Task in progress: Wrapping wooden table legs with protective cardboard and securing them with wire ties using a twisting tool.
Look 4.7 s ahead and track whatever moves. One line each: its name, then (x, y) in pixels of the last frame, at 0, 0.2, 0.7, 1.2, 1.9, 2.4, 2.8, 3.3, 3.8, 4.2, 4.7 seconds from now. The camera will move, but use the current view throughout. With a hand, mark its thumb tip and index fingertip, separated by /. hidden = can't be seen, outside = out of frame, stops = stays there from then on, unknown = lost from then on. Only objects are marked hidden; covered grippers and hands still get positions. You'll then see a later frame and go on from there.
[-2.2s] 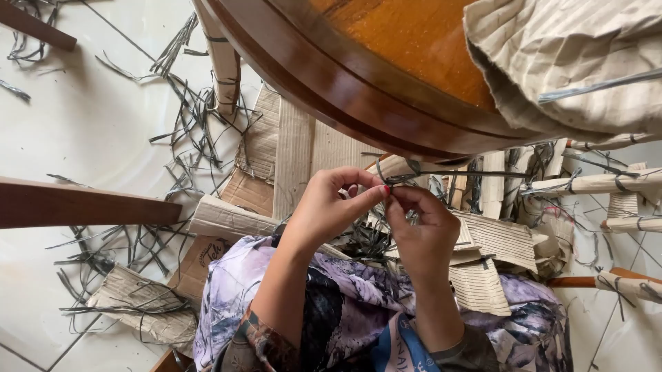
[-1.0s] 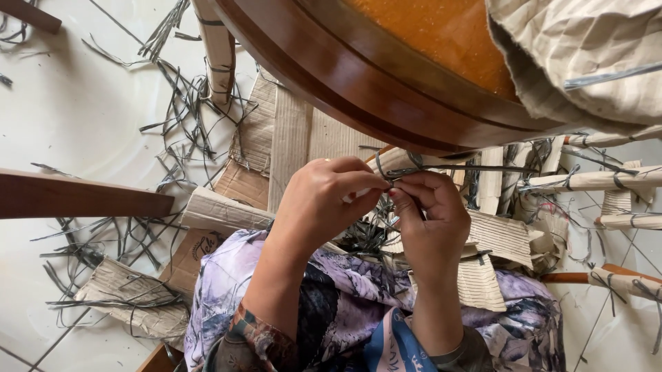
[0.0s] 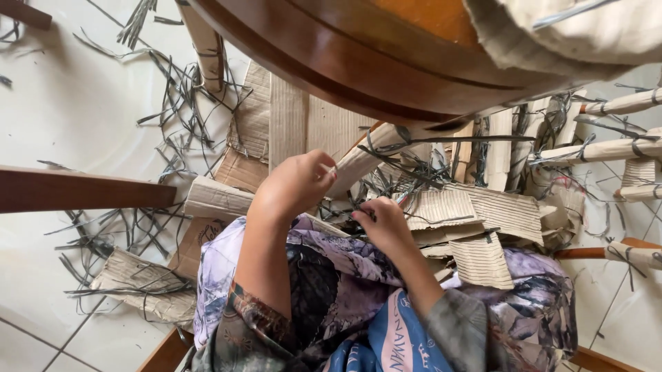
dark gray tie strip: (357, 210) (355, 207) (348, 204) (424, 180) (357, 128) (362, 160) (377, 185) (366, 188) (359, 175) (349, 181) (344, 171)
left hand: (335, 177)/(334, 168) (334, 181)/(332, 180) (331, 186)/(328, 201) (330, 161)/(331, 149) (346, 126)/(360, 129) (364, 187)/(365, 182) (367, 187)/(377, 187) (361, 185)/(365, 187) (355, 168)/(347, 174) (347, 179)/(351, 198) (333, 154)/(335, 178)
right hand: (356, 219)/(362, 213) (361, 213)/(361, 214) (368, 219)/(364, 219) (438, 191)/(438, 183) (385, 160)/(385, 163) (378, 182)/(381, 178) (370, 196)/(371, 193) (367, 189)/(369, 182) (357, 188)/(356, 184) (347, 189)/(341, 186) (344, 188)/(349, 183)

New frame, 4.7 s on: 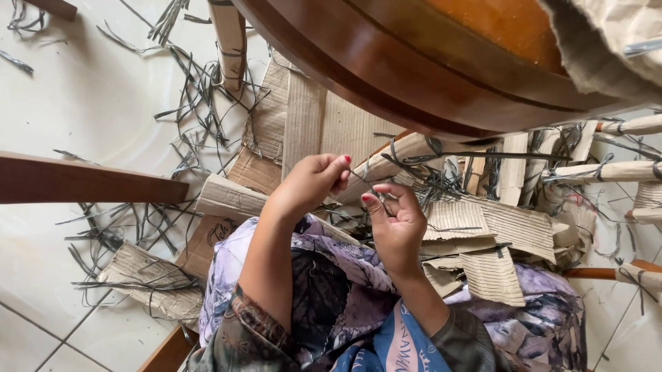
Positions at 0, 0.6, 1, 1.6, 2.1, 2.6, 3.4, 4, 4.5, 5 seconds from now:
dark gray tie strip: (360, 177) (373, 175) (380, 179) (373, 183) (372, 176) (371, 175) stops
left hand: (348, 159)/(349, 182) (353, 120)/(356, 144) (366, 166)/(359, 173) (375, 183)/(377, 179) (372, 183)/(376, 179) (367, 184)/(370, 175) (366, 178)/(361, 176) (362, 181)/(359, 178) (361, 183)/(361, 180) (359, 184)/(352, 182)
right hand: (360, 193)/(365, 189) (385, 195)/(388, 196) (390, 191)/(392, 192) (369, 204)/(367, 198) (383, 188)/(370, 186) (371, 182)/(367, 184) (371, 185)/(374, 178) (371, 183)/(379, 172) (375, 182)/(387, 173) (376, 192)/(383, 181)

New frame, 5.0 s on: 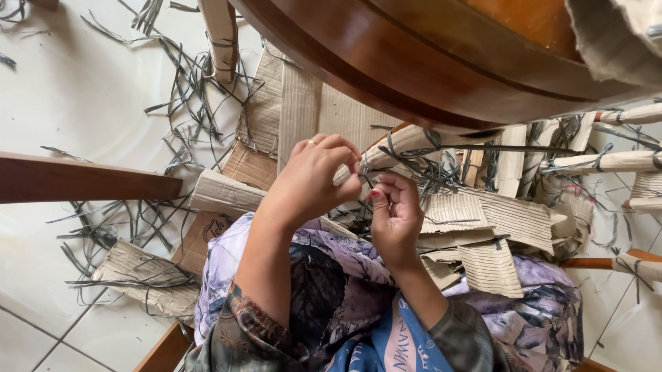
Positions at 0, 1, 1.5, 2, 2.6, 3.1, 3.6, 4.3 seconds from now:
dark gray tie strip: hidden hidden (413, 215) (387, 167) (350, 188) (365, 204) (366, 190) (365, 201)
left hand: (358, 179)/(350, 178) (334, 155)/(331, 155) (332, 160)/(334, 157) (365, 138)/(355, 157) (321, 165)/(332, 178) (359, 214)/(359, 228) (352, 194)/(362, 181) (363, 193)/(365, 199)
right hand: (375, 187)/(382, 176) (370, 219)/(374, 205) (434, 210)/(431, 206) (399, 170)/(397, 175) (382, 177)/(380, 177) (357, 207)/(359, 202) (373, 193)/(358, 207) (352, 210)/(350, 214)

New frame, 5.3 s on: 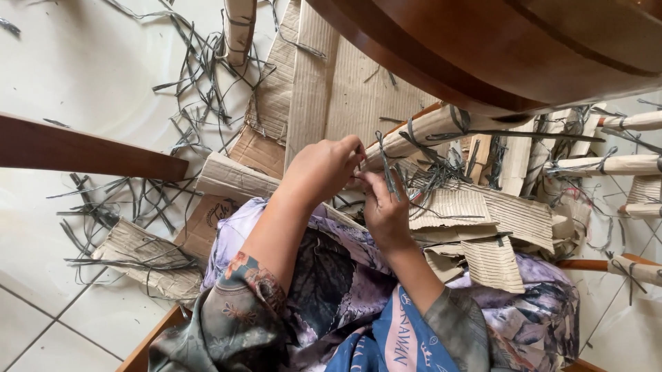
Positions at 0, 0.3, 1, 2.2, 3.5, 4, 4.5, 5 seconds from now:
left hand: (360, 162)/(357, 154) (354, 154)/(346, 159) (350, 123)/(349, 127) (364, 164)/(354, 172) (365, 171)/(363, 164) (366, 167)/(360, 161) (361, 174)/(365, 165) (362, 178)/(363, 171)
right hand: (364, 178)/(357, 170) (359, 180)/(356, 182) (350, 186)/(353, 181) (372, 193)/(376, 191) (355, 173)/(357, 174) (361, 172)/(365, 171) (372, 170)/(378, 168) (372, 172)/(382, 168)

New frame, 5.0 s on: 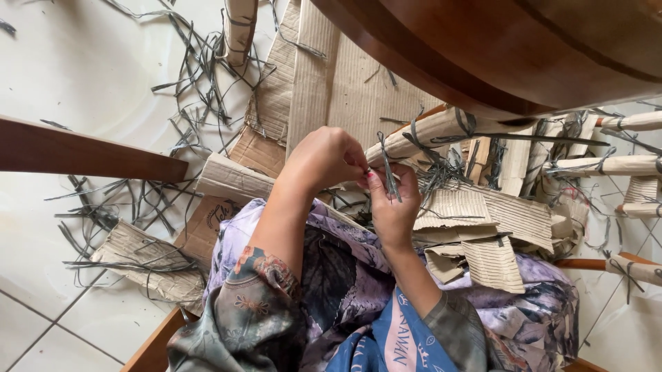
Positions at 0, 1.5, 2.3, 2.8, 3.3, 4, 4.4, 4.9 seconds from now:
round wooden table: (496, 39) (496, 39) (496, 39) outside outside outside outside outside
dark gray tie strip: (367, 168) (368, 196) hidden hidden hidden hidden hidden hidden
dark gray tie strip: hidden hidden hidden hidden hidden hidden (499, 171) (428, 151)
left hand: (364, 178)/(365, 172) (381, 179)/(378, 180) (415, 174)/(416, 104) (441, 148)/(421, 118) (487, 144)/(462, 126) (512, 137)/(495, 118) (428, 167)/(412, 124) (383, 157)/(386, 147)
right hand: (373, 173)/(384, 168) (386, 222)/(381, 209) (372, 174)/(415, 147) (346, 165)/(383, 132) (386, 169)/(415, 134) (435, 176)/(452, 144) (519, 185)/(514, 173) (436, 153)/(432, 164)

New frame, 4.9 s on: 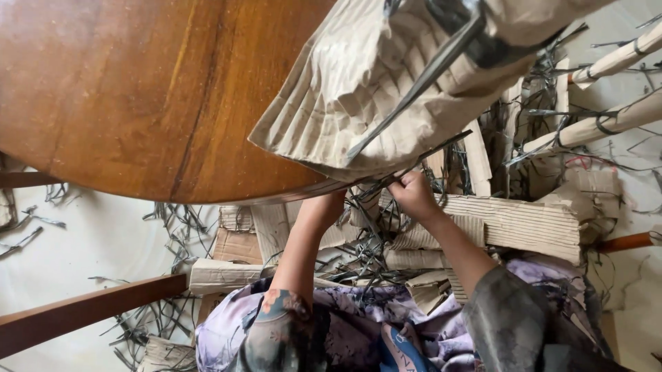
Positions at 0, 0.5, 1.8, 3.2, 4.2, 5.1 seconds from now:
dark gray tie strip: (383, 186) (363, 221) (359, 227) (354, 228) (365, 231) (364, 229)
left hand: (336, 210)/(335, 200) (346, 234)/(347, 235) (367, 230)/(368, 226) (350, 218)/(353, 224) (360, 223)/(358, 227) (362, 227)/(360, 224)
right hand: (391, 184)/(390, 196) (383, 210)/(380, 211) (366, 233)/(356, 227) (355, 239)/(356, 228) (371, 235)/(373, 230) (369, 233)/(367, 224)

